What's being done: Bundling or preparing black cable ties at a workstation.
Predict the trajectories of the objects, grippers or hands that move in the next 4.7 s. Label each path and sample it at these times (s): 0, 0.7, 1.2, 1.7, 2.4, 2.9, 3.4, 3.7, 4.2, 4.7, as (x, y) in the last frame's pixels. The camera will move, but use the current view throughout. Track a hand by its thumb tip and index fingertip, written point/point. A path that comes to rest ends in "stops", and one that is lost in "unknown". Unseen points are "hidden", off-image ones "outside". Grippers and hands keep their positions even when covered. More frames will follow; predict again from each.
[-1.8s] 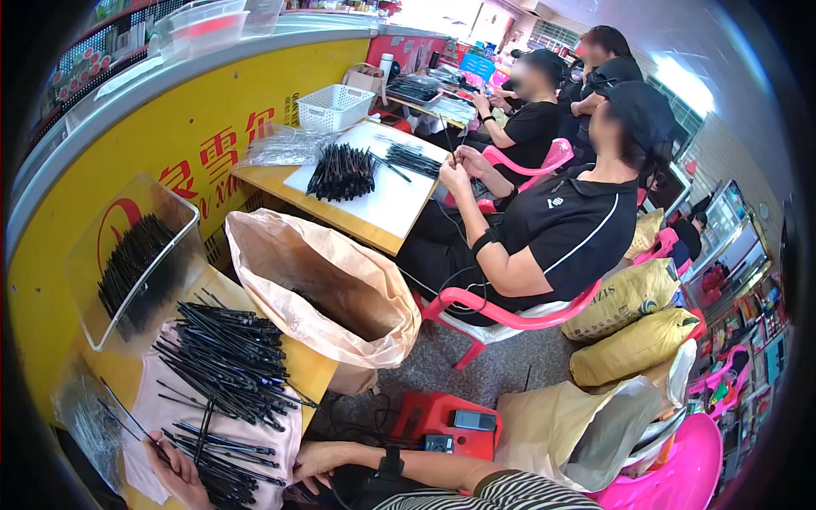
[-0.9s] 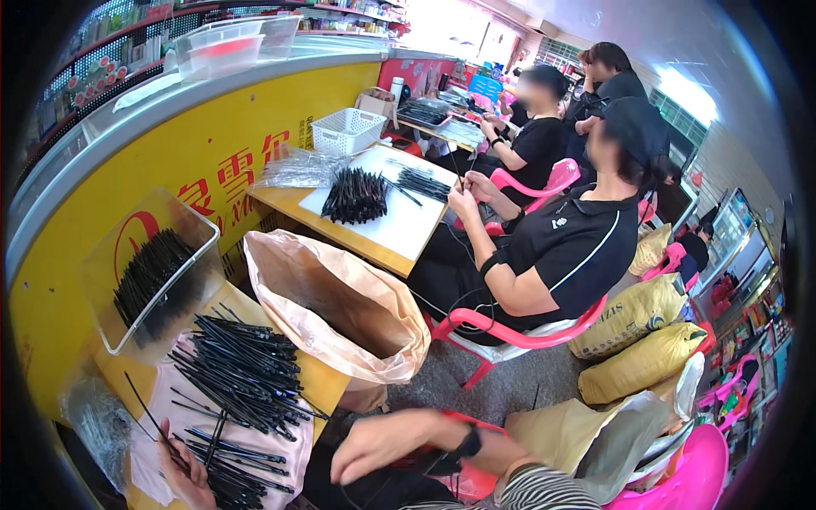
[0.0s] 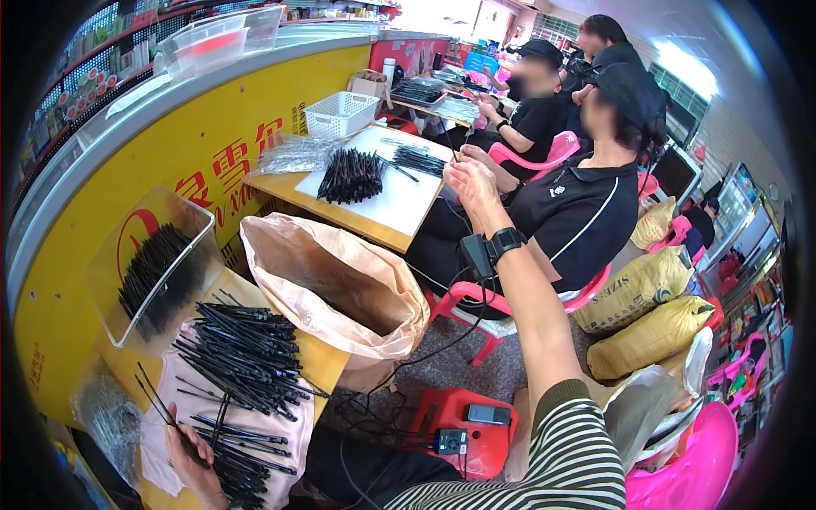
hinged pair of thin black rods: (168, 418) (170, 419) (167, 420) (179, 443) (210, 460) outside (343, 506) (344, 488) (327, 470) (327, 468)
left hand: (166, 427)/(168, 406) (165, 429)/(170, 407) (162, 430)/(165, 409) (198, 465)/(185, 448) (234, 471)/(204, 457) outside/(259, 502) outside/(317, 508) (330, 506)/(340, 496) (340, 504)/(353, 492) (342, 502)/(354, 489)
right hand: (462, 161)/(460, 157) (462, 160)/(462, 156) (484, 137)/(491, 146) (496, 142)/(489, 145) (373, 268)/(355, 264) outside (359, 486)/(339, 492) (360, 446)/(341, 460) (328, 464)/(312, 458) (324, 474)/(315, 465)

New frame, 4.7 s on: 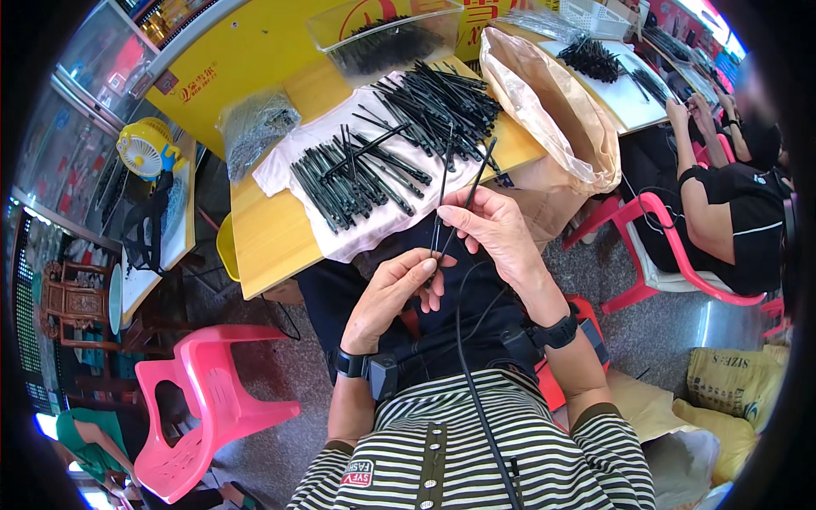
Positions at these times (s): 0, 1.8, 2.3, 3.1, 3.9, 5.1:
hinged pair of thin black rods: (453, 213) (466, 230) (461, 229) (437, 221) (431, 215) (434, 212)
left hand: (433, 260)/(452, 265) (438, 267)/(455, 269) (434, 266)/(454, 269) (418, 257)/(442, 269) (424, 259)/(440, 254) (426, 263)/(439, 254)
right hand: (447, 210)/(443, 204) (469, 179)/(471, 175) (460, 191)/(457, 184) (444, 223)/(432, 208) (436, 217)/(432, 214) (440, 217)/(429, 209)

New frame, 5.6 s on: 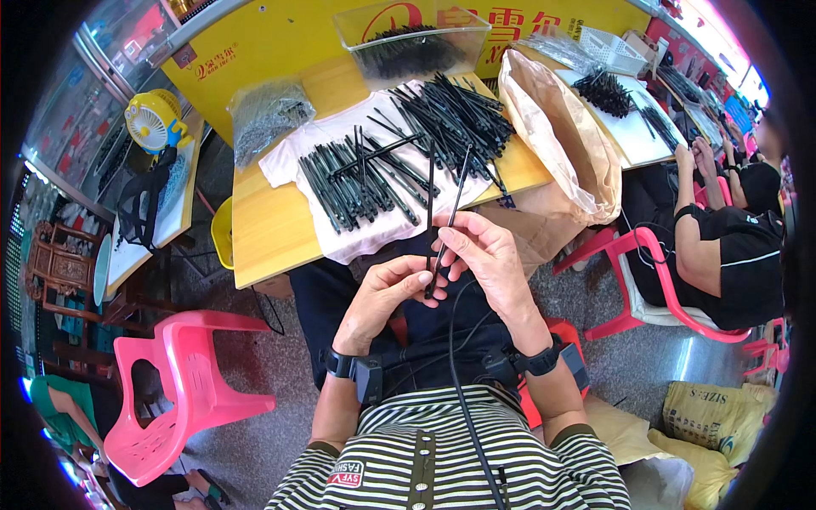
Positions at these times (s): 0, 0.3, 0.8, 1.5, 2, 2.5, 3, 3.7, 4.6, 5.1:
hinged pair of thin black rods: (441, 221) (442, 220) (439, 222) (431, 233) (429, 234) (432, 227) (432, 227) (434, 226) (431, 227) (396, 218)
left hand: (427, 274)/(440, 267) (426, 275)/(439, 267) (425, 273)/(439, 268) (413, 262)/(436, 262) unknown
right hand: (448, 231)/(437, 221) (450, 230)/(437, 220) (462, 219)/(439, 220) (454, 230)/(442, 226) (454, 231)/(444, 227) (456, 230)/(446, 226) (457, 230)/(445, 226) (457, 228)/(446, 225) (448, 240)/(440, 236) (425, 329)/(406, 306)

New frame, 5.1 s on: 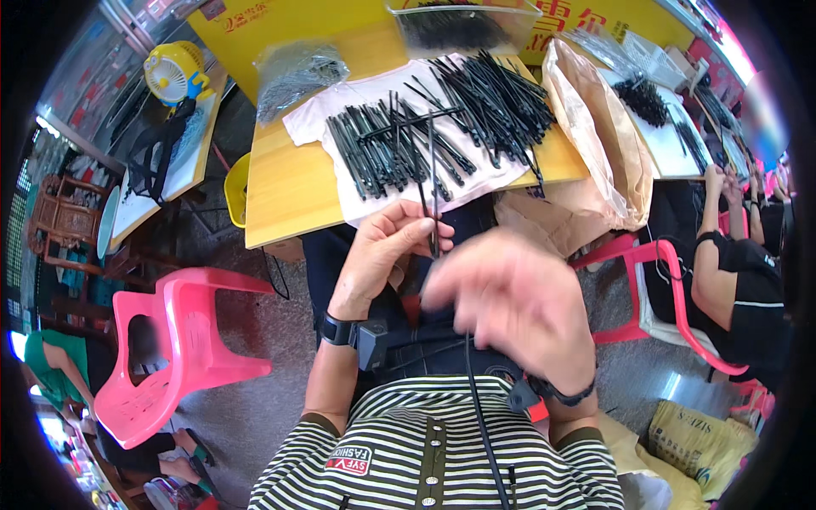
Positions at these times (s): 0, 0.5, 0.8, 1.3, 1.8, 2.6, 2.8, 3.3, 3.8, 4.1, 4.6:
hinged pair of thin black rods: (430, 191) (426, 167) (467, 148) (496, 100) (485, 114) (458, 102) (470, 115) (448, 116) (442, 141) (450, 151) (462, 152)
left hand: (426, 221)/(431, 220) (426, 196)/(429, 198) (468, 188)/(470, 189) (502, 130)/(501, 132) (496, 146)/(496, 147) (465, 132)/(467, 134) (474, 138)/(471, 144) (460, 148)/(451, 154) (446, 161)/(449, 164) (450, 179)/(456, 181) (451, 179)/(473, 180)
right hand: (466, 317)/(446, 289) outside (502, 196)/(495, 188) (551, 61)/(553, 31) (432, 246)/(407, 252) (590, 397)/(560, 399) (572, 394)/(537, 389) (534, 174)/(514, 167) (494, 200)/(486, 194) (475, 219)/(477, 213) (490, 220)/(490, 214)

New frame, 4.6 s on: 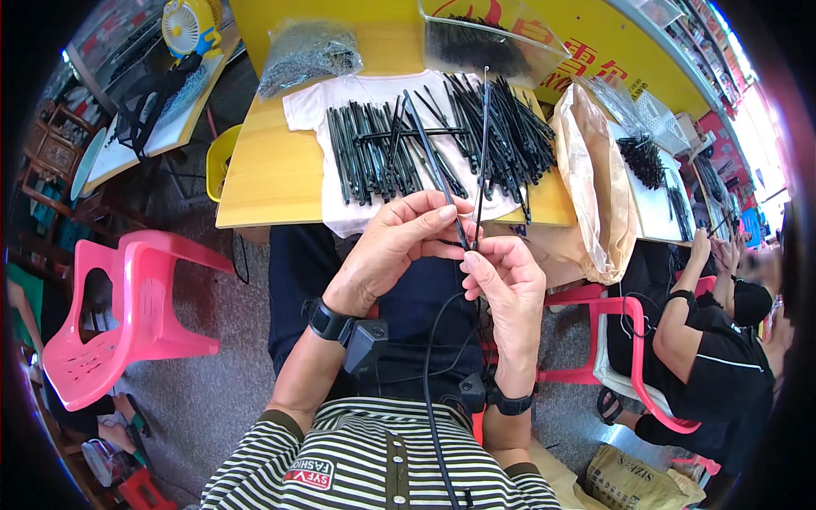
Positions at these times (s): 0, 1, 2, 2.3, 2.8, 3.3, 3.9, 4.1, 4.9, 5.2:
hinged pair of thin black rods: (463, 178) (468, 188) (452, 211) (462, 209) (491, 195) (517, 198) (509, 195) stops
left hand: (447, 205)/(467, 210) (459, 223)/(465, 224) (448, 209)/(447, 205) (461, 223)/(460, 216) (493, 227)/(487, 217) (521, 237)/(518, 227) (509, 239)/(507, 231) stops
right hand: (475, 254)/(476, 247) (478, 261)/(479, 251) (470, 266)/(472, 263) (479, 267)/(481, 263) (500, 259)/(501, 255) (522, 264)/(522, 262) (514, 267)/(514, 265) stops

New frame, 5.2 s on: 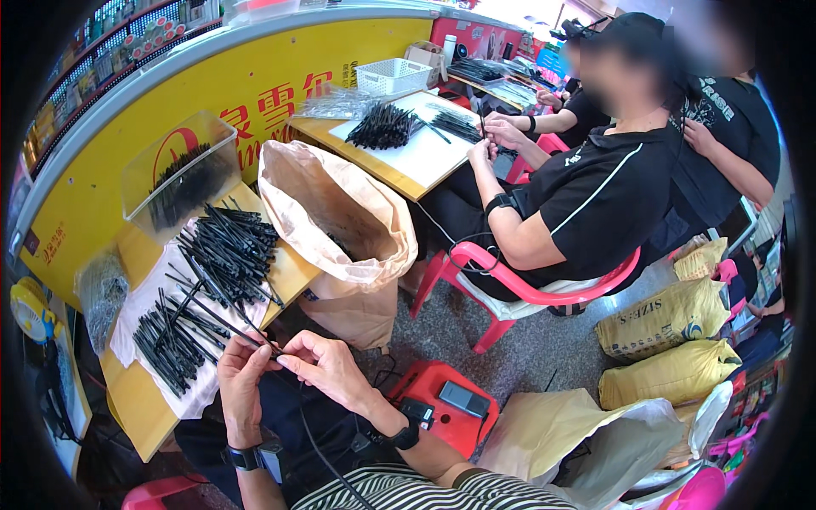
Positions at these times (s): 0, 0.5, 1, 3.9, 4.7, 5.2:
hinged pair of thin black rods: (235, 320) (176, 337) (140, 361) (144, 365) (146, 379) (143, 361)
left hand: (265, 347)/(261, 342) (199, 355)/(195, 348) (163, 374)/(158, 359) (154, 372)/(155, 360) (161, 382)/(159, 370) (155, 369)/(154, 356)
right hand: (283, 359)/(289, 356) (269, 389)/(265, 387) unknown

